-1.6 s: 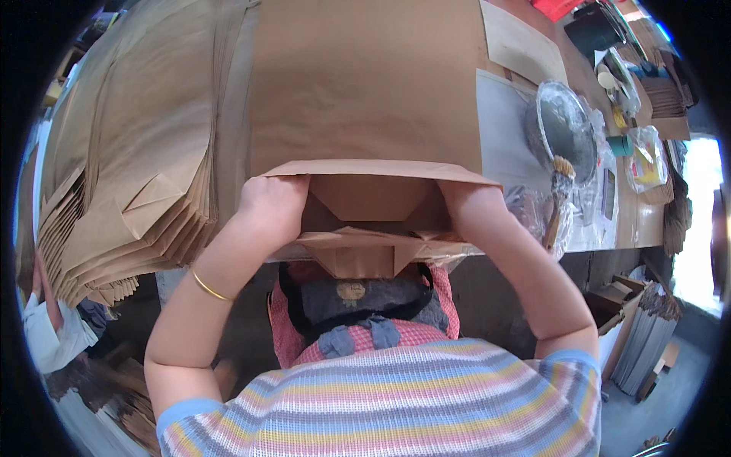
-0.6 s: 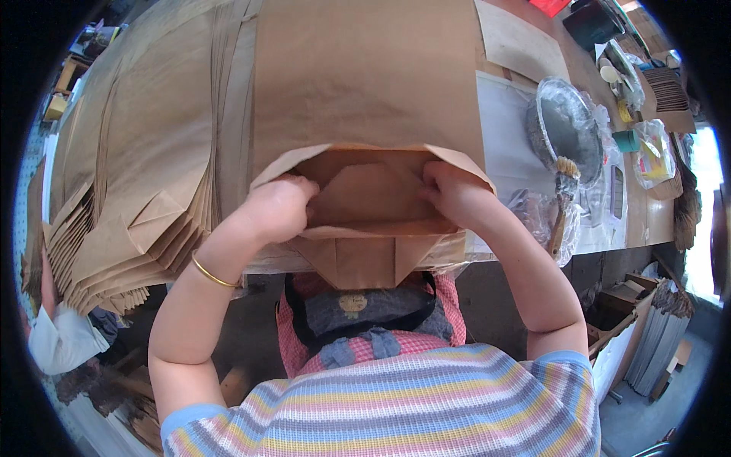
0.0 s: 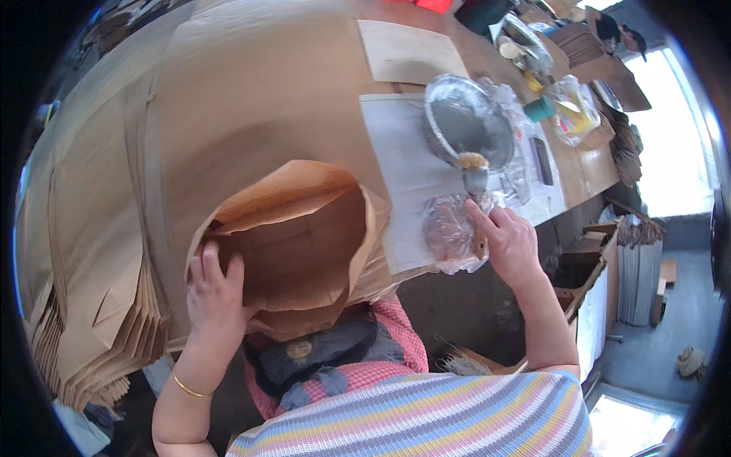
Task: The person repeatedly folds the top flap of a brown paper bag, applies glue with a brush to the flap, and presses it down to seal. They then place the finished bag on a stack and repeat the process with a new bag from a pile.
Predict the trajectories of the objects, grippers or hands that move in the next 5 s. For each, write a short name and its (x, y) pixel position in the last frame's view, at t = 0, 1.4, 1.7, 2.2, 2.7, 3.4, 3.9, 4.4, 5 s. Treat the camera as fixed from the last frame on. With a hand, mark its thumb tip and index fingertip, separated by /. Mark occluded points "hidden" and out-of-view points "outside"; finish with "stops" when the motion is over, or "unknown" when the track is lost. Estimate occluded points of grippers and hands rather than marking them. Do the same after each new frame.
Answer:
brown paper bag: (274, 149) (262, 162) (250, 178) (250, 187) (253, 176) (259, 182) (262, 184) (259, 177) (257, 181)
wooden-handled glue brush: (476, 200) (470, 175) (263, 227) (347, 213) (302, 254) (323, 236) (356, 235) (307, 169) (294, 198)
left hand: (252, 307)/(236, 259) (257, 298)/(227, 235) (261, 296)/(225, 229) (264, 294)/(232, 239) (249, 300)/(231, 277) (240, 252)/(230, 249) (241, 237)/(229, 235) (260, 243)/(260, 241) (253, 262)/(241, 225)
right hand: (484, 239)/(467, 213) (502, 158)/(491, 160) (250, 219)/(255, 225) (336, 214)/(343, 213) (307, 269)/(293, 253) (315, 231)/(321, 232) (348, 227)/(350, 226) (351, 170)/(326, 160) (327, 186)/(302, 186)

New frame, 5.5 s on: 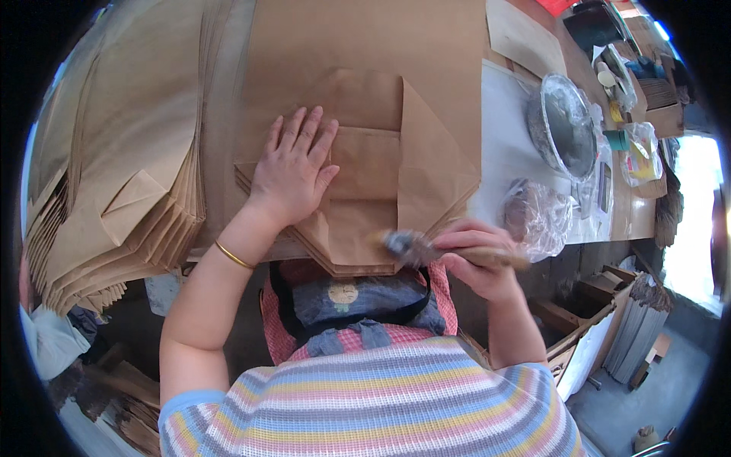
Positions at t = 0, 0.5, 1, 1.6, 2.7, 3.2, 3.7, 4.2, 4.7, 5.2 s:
brown paper bag: (363, 97) (364, 96) (367, 98) (368, 100) (370, 62) (359, 68) (361, 72) (363, 91) stops
wooden-handled glue brush: (445, 250) (404, 290) (371, 281) (404, 297) (400, 74) (557, 201) stops
left hand: (329, 165)/(332, 120) (328, 156)/(329, 115) (318, 148)/(325, 127) (317, 148)/(325, 127) (318, 154)/(309, 138) (296, 149)/(298, 131) (278, 142)/(285, 133) (293, 208)/(321, 186) (291, 228)/(296, 212) (321, 156)/(299, 159)
right hand: (431, 259)/(427, 239) (401, 298)/(393, 284) (375, 293)/(362, 279) (403, 297)/(402, 285) (391, 79)/(395, 73) (546, 227)/(547, 202) (443, 163)/(434, 143) (444, 217)/(421, 184) (427, 227)/(427, 215) (409, 167)/(427, 175)

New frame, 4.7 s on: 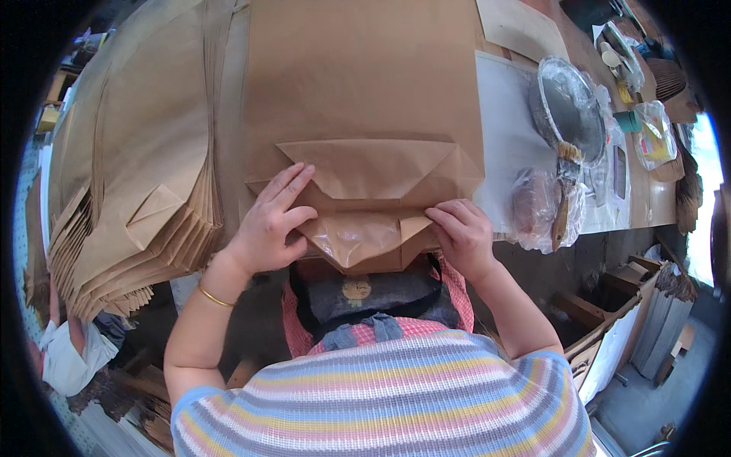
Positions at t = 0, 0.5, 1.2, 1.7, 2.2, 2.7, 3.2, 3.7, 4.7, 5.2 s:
brown paper bag: (363, 97) (364, 97) (362, 81) (352, 27) (122, 144) (146, 130) stops
brown paper bag: hidden hidden hidden (373, 218) (373, 218) (373, 218) (361, 91) (360, 98) (362, 89) (362, 95)
left hand: (301, 231)/(305, 217) (326, 162)/(306, 167) (343, 207)/(332, 143) (369, 161)/(364, 141) (107, 241)/(108, 209) (195, 246)/(200, 212) (295, 149)/(289, 141) (279, 146)/(282, 143) (320, 191)/(283, 126) (317, 140)/(310, 116)
right hand: (433, 223)/(432, 211) (411, 165)/(430, 172) (371, 210)/(387, 149) (425, 178)/(426, 146) (402, 183)/(397, 167) (441, 175)/(440, 146) (439, 147)/(438, 133) (451, 148)/(447, 140) (422, 175)/(425, 128) (389, 171)/(385, 151)

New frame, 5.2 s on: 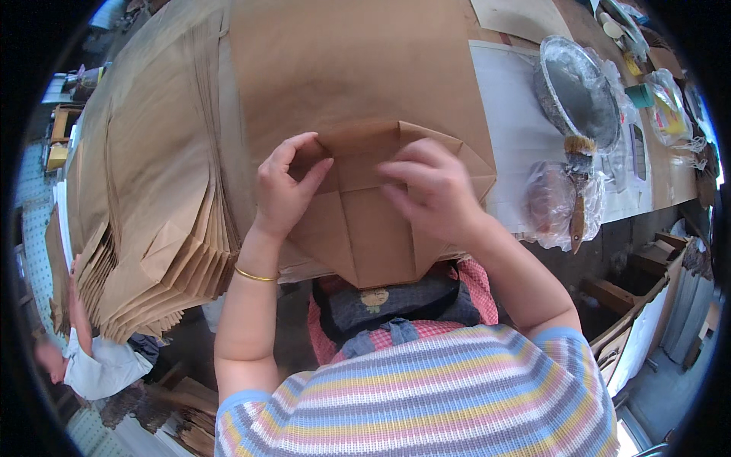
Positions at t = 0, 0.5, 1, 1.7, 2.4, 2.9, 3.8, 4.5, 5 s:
brown paper bag: (360, 105) (358, 105) (358, 105) (367, 101) (360, 98) (359, 93) (360, 83) (354, 104) (356, 110)
wooden-handled glue brush: (579, 189) (579, 189) (579, 189) (579, 189) (579, 189) (579, 189) (602, 122) (381, 170) (464, 169)
left hand: (320, 158)/(309, 134) (321, 156)/(314, 137) (340, 132)/(339, 127) (387, 210)/(385, 209) (316, 218)/(331, 188) (331, 200)/(321, 193) (329, 253)/(316, 186) (350, 250)/(317, 144) (353, 242)/(329, 151)
right hand: (393, 183)/(386, 164) (359, 161)/(361, 155) (361, 166)/(365, 163) (439, 202)/(427, 185) (456, 233)/(451, 219) (497, 194)/(492, 181) (603, 119)/(598, 120) (367, 162)/(368, 172) (452, 166)/(455, 164)

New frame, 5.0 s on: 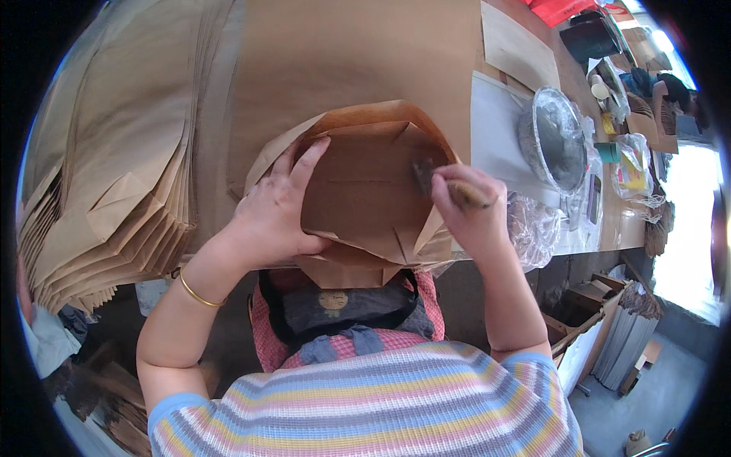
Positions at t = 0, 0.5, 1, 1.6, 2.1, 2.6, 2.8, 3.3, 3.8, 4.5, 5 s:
brown paper bag: (354, 105) (353, 103) (353, 105) (356, 106) (353, 105) (352, 108) (357, 101) (355, 105) (353, 110) (356, 121) (363, 90)
wooden-handled glue brush: (451, 185) (373, 195) (424, 187) (459, 201) (409, 121) (397, 137) (381, 119) (415, 277) (324, 247) (400, 295) (447, 114)
left hand: (324, 237)/(325, 137) (299, 237)/(289, 204) (303, 179)/(297, 175) (306, 167)/(302, 163) (325, 175)/(328, 171) (313, 192)/(307, 144) (317, 182)/(313, 135) unknown
right hand: (440, 180)/(443, 179) (377, 210)/(365, 188) (425, 178)/(419, 182) (452, 188)/(456, 191) (445, 135)/(419, 118) (433, 137)/(404, 122) (412, 123)/(382, 116) (414, 287)/(406, 267) (343, 260)/(321, 239) (400, 298)/(399, 283) (434, 111)/(434, 112)

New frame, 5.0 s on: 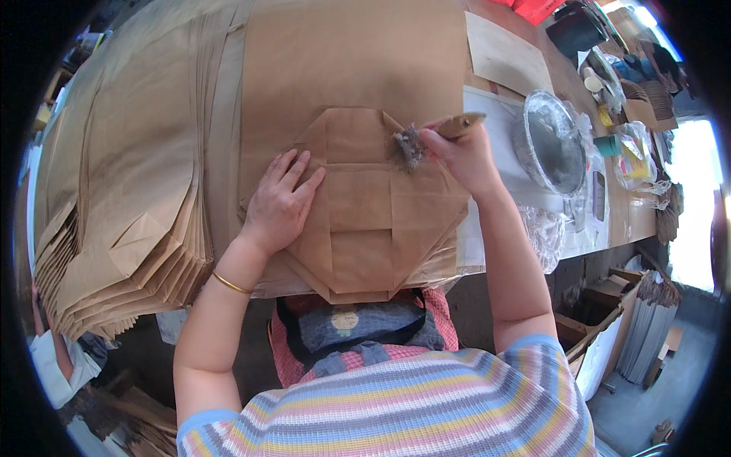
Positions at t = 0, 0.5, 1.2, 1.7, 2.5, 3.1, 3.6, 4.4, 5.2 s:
brown paper bag: (354, 120) (347, 108) (360, 101) (353, 106) (354, 130) (354, 131) (352, 132) (357, 107) (94, 194)
wooden-handled glue brush: (434, 135) (332, 135) (550, 212) stops
left hand: (307, 190)/(319, 169) (310, 196)/(304, 180) (296, 192)/(296, 176) (278, 173)/(274, 167) (288, 240)/(316, 211) (294, 261)/(299, 248) (318, 187)/(291, 197) (341, 239)/(325, 183) (94, 275)/(96, 246)
right hand: (423, 133)/(424, 133) (331, 129)/(336, 130) (548, 233)/(548, 213) (433, 168)/(432, 165) (432, 240)/(402, 210) (423, 251)/(426, 241) (397, 193)/(418, 196) (405, 228)/(419, 179) (381, 237)/(373, 222)

